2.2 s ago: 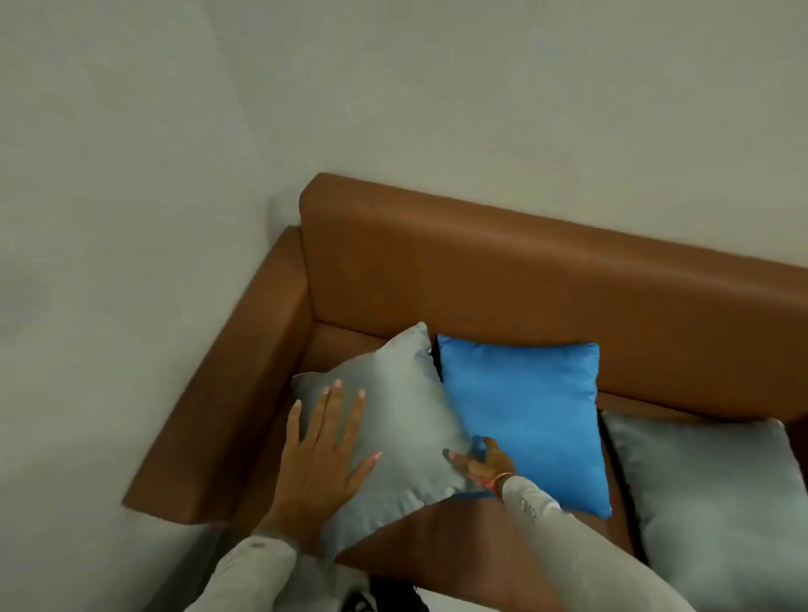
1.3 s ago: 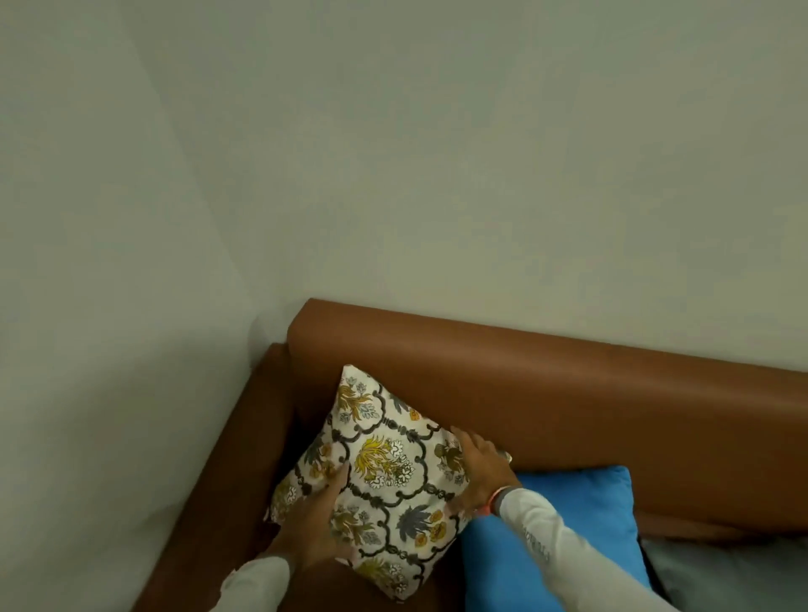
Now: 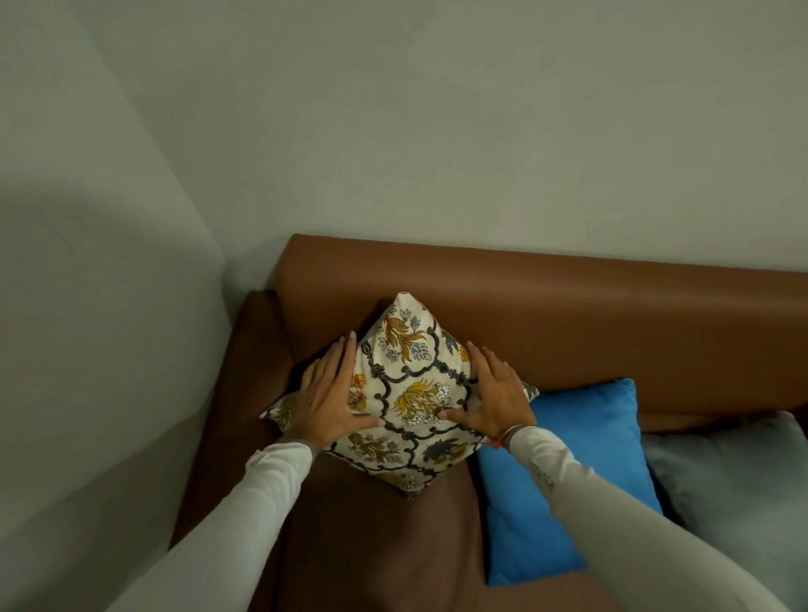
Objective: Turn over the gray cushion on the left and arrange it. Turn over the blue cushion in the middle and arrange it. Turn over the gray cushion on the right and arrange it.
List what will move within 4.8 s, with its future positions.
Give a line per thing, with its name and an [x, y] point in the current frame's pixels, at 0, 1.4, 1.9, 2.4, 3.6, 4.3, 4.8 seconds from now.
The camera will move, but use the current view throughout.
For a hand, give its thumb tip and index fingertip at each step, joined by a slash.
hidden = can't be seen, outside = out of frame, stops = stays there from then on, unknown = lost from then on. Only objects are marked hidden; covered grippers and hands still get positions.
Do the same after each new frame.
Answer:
cream floral cushion with gray back: [404, 397] [360, 391] stops
blue cushion with fan pattern: [568, 480] hidden [604, 480] [535, 466] [617, 415] stops
cream floral cushion with gray back: [739, 505] [739, 505] [739, 505] [739, 505] [739, 505] [726, 525] [718, 531]
left hand: [388, 419]/[351, 335] [695, 610]/[616, 513] [664, 507]/[627, 437] [574, 513]/[522, 453] [662, 435]/[632, 364] [801, 517]/[756, 453] outside/[807, 461]

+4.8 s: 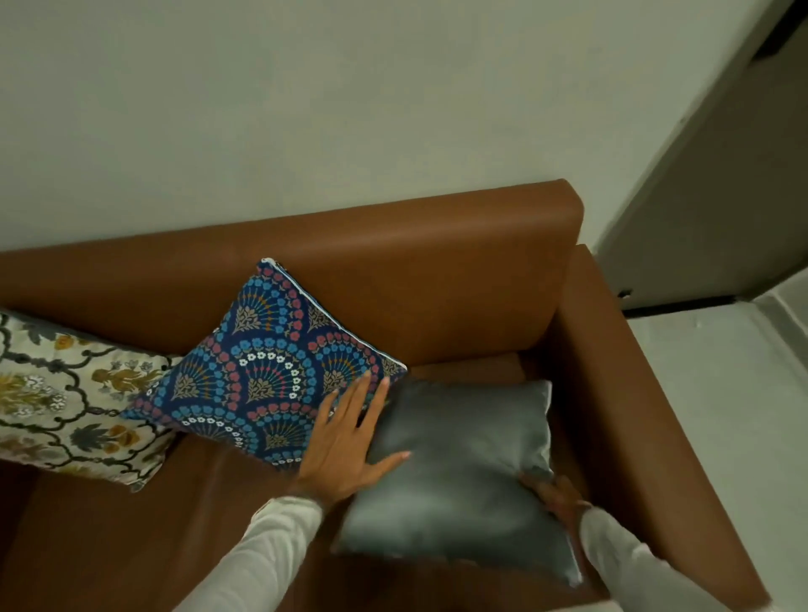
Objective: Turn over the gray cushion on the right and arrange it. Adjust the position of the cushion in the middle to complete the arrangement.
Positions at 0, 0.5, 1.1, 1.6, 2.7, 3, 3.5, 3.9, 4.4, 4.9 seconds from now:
blue cushion with fan pattern: [269, 370] [269, 370] [269, 370] [269, 370] [269, 370] [269, 370] [269, 370] [269, 370] [260, 376] [246, 384]
cream floral cushion with gray back: [461, 473] [445, 410] [455, 390] [488, 356] [502, 298] [502, 316] [506, 315] [519, 303] [495, 315] [473, 328]
left hand: [408, 452]/[381, 382] [419, 426]/[415, 353] [454, 404]/[418, 359] [482, 357]/[461, 345] [464, 317]/[439, 279] [480, 350]/[439, 290] [471, 329]/[442, 294] [412, 335]/[383, 291] [346, 368]/[341, 318] [290, 385]/[295, 335]
right hand: [515, 480]/[531, 482] [516, 411]/[529, 405] [506, 386]/[507, 334] [549, 356]/[531, 314] [522, 262]/[528, 254] [527, 326]/[540, 277] [528, 317]/[547, 273] [467, 309]/[477, 260] [443, 347]/[431, 314] [353, 403]/[347, 337]

